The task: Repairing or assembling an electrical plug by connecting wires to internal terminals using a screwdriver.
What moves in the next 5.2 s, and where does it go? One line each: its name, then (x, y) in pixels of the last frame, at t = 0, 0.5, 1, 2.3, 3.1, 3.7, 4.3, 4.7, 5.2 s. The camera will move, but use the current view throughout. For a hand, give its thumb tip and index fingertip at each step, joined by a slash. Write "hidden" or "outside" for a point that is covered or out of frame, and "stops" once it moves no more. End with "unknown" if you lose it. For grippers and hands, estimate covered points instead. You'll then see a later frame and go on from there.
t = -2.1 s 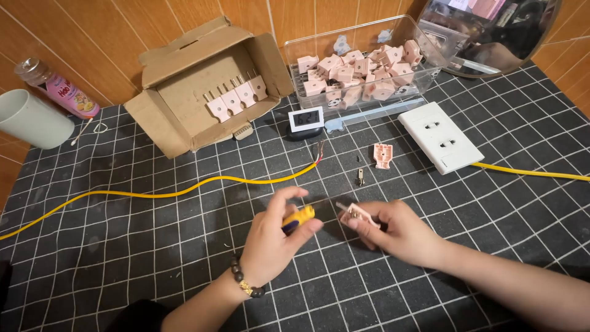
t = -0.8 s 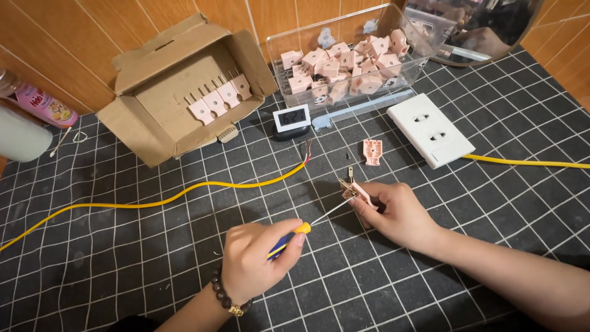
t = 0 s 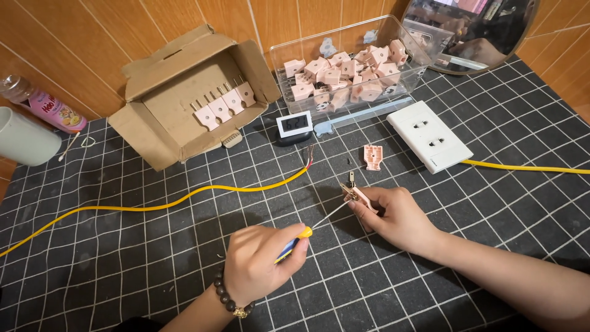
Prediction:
yellow and blue screwdriver: (306, 231) (310, 227) (305, 224) (303, 226) (303, 216) (308, 227) (310, 227) (309, 225) (301, 215)
pink plug half with prong: (359, 197) (361, 195) (361, 196) (361, 192) (362, 181) (365, 189) (363, 190) (364, 192) (374, 182)
left hand: (305, 239)/(304, 231) (307, 236)/(314, 232) (310, 243)/(301, 205) (309, 233)/(310, 220) (304, 227)/(308, 211) (304, 236)/(309, 219) (305, 229)/(315, 229) (307, 227)/(309, 215) (303, 222)/(303, 205)
right hand: (349, 204)/(364, 221) (353, 202)/(360, 215) (353, 203)/(370, 217) (354, 202)/(358, 213) (358, 181)/(345, 187) (358, 197)/(364, 221) (358, 196)/(365, 217) (362, 201)/(358, 193) (371, 180)/(354, 185)

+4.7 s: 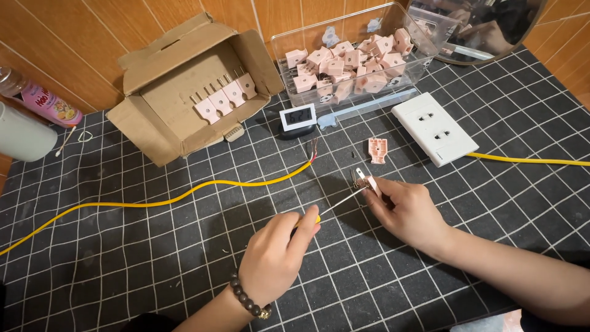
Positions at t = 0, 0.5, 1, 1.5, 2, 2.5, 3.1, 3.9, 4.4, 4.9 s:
yellow and blue screwdriver: (315, 219) (308, 210) (311, 214) (310, 216) (304, 219) (304, 221) (325, 245) (323, 239) (307, 211) (309, 219)
pink plug half with prong: (370, 185) (380, 175) (375, 182) (367, 190) (364, 234) (355, 221) (351, 245) (350, 243) (369, 194) (370, 186)
metal plug prong: (354, 175) (354, 175) (355, 178) (348, 184) (322, 223) (324, 229) (339, 249) (337, 244) (361, 189) (363, 181)
left hand: (314, 222)/(315, 210) (309, 217)/(310, 200) (312, 221)/(315, 205) (314, 222)/(316, 209) (321, 226)/(327, 213) (316, 230)/(315, 225) (333, 248)/(336, 242) (326, 238)/(333, 234) (305, 226)/(303, 214) (308, 226)/(308, 217)
right hand: (368, 195)/(363, 186) (377, 173)/(359, 179) (372, 178)/(356, 185) (365, 191)/(352, 202) (361, 237)/(345, 253) (351, 224)/(343, 238) (346, 244)/(355, 270) (347, 251)/(341, 261) (364, 199)/(362, 217) (365, 190)/(363, 209)

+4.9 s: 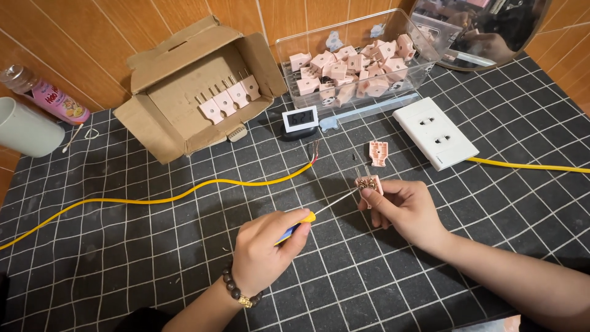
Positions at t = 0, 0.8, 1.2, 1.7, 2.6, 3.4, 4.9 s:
yellow and blue screwdriver: (309, 218) (310, 218) (311, 217) (307, 219) (308, 215) (286, 207) (288, 194)
pink plug half with prong: (370, 187) (365, 190) (365, 189) (364, 191) (369, 180) (388, 153) (347, 194)
pink plug cover half: (378, 153) (378, 153) (378, 153) (378, 153) (378, 153) (373, 155) (316, 216)
metal plug prong: (362, 182) (356, 183) (356, 182) (354, 185) (358, 174) (381, 145) (341, 180)
left hand: (308, 224)/(308, 216) (314, 228)/(306, 208) (312, 224)/(308, 214) (312, 227)/(319, 214) (309, 224)/(318, 213) (287, 212)/(289, 200) (317, 237)/(310, 199)
right hand: (364, 191)/(362, 210) (360, 195)/(361, 211) (360, 194)/(361, 210) (358, 198)/(360, 212) (366, 188)/(365, 205) (386, 151)/(373, 156) (349, 192)/(327, 198)

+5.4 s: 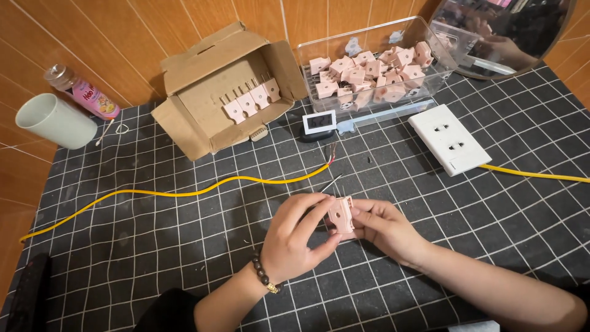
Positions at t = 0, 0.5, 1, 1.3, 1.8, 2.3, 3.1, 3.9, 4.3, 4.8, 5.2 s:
yellow and blue screwdriver: (319, 194) (319, 194) (319, 194) (319, 194) (319, 194) (294, 189) (285, 192) stops
pink plug half with prong: (348, 215) (347, 218) (348, 218) (352, 217) (372, 168) (341, 226) (375, 179) (345, 198) (337, 213) (328, 213) (325, 207)
pink plug cover half: (339, 216) (342, 219) (343, 219) (347, 217) (368, 169) (337, 227) (370, 179) (344, 200) (334, 214) (327, 213) (323, 208)
small black screw: (369, 160) (369, 160) (369, 160) (369, 160) (369, 160) (369, 160) (369, 160) (334, 221) hidden hidden hidden
left hand: (338, 229)/(334, 201) (340, 229)/(344, 204) (340, 228)/(342, 206) (343, 227)/(346, 210) (332, 222)/(337, 208) (294, 208)/(303, 191) (305, 211)/(314, 200) (330, 219)/(334, 218) (334, 225)/(336, 221) (334, 218)/(326, 208) (323, 209)/(324, 204)
right hand: (351, 211)/(330, 212) (355, 210)/(332, 215) (344, 231)/(328, 214) (342, 232)/(332, 216) (369, 178)/(364, 172) (337, 233)/(330, 230) (368, 177)/(359, 177) (345, 214)/(338, 198) (340, 235)/(328, 216) (345, 233)/(335, 208) (367, 226)/(366, 223)

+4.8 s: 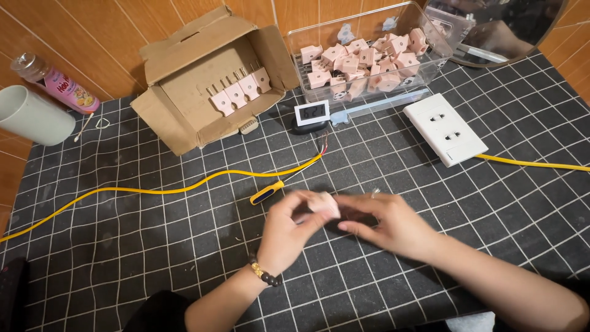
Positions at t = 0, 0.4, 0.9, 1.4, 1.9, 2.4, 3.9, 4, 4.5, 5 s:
yellow and blue screwdriver: (278, 184) (278, 184) (278, 184) (278, 184) (297, 189) (314, 202) (315, 199) (315, 200) (313, 197) (310, 199)
pink plug half with prong: (324, 207) (320, 200) (338, 220) (335, 215) (365, 172) (376, 165) (372, 165) (370, 167) stops
pink plug cover half: (323, 207) (319, 201) (336, 221) (334, 216) (365, 173) (376, 166) (366, 167) (364, 168) stops
left hand: (331, 212)/(322, 201) (319, 202)/(319, 197) (340, 226)/(338, 215) (334, 220)/(330, 206) (289, 205)/(296, 181) (311, 216)/(309, 199) (313, 209)/(316, 194) (315, 211)/(317, 197) (310, 205)/(317, 198) (306, 206)/(307, 193)
right hand: (342, 227)/(332, 201) (364, 219)/(363, 215) (345, 214)/(334, 214) (339, 232)/(333, 216) (363, 184)/(363, 178) (373, 178)/(373, 169) (367, 181)/(374, 169) (365, 183)/(371, 171) stops

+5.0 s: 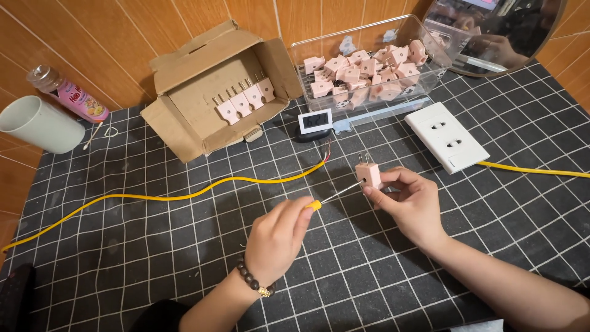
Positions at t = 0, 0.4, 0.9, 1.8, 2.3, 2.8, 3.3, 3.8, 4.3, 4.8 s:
yellow and blue screwdriver: (314, 206) (318, 207) (315, 206) (318, 212) (322, 216) (321, 213) (313, 214) (319, 233) (318, 226) (326, 218)
pink plug half with prong: (371, 176) (371, 176) (371, 178) (380, 172) (378, 176) (378, 177) (373, 185) (375, 188) (372, 184) (368, 189)
pink plug cover half: (365, 177) (365, 177) (365, 178) (380, 173) (375, 178) (373, 179) (368, 187) (370, 190) (367, 185) (363, 191)
left hand: (311, 213)/(311, 199) (316, 217)/(323, 213) (312, 215)/(311, 203) (313, 223)/(318, 203) (315, 223)/(321, 210) (322, 223)/(322, 206) (317, 217)/(326, 210) (327, 222)/(349, 236) (335, 224)/(340, 223) (328, 226)/(329, 215)
right hand: (368, 191)/(371, 180) (369, 191)/(373, 181) (368, 192)/(371, 182) (376, 188)/(375, 173) (374, 193)/(380, 183) (373, 193)/(383, 182) (369, 200)/(377, 189) (370, 204)/(381, 190) (366, 196)/(372, 186) (364, 202)/(366, 192)

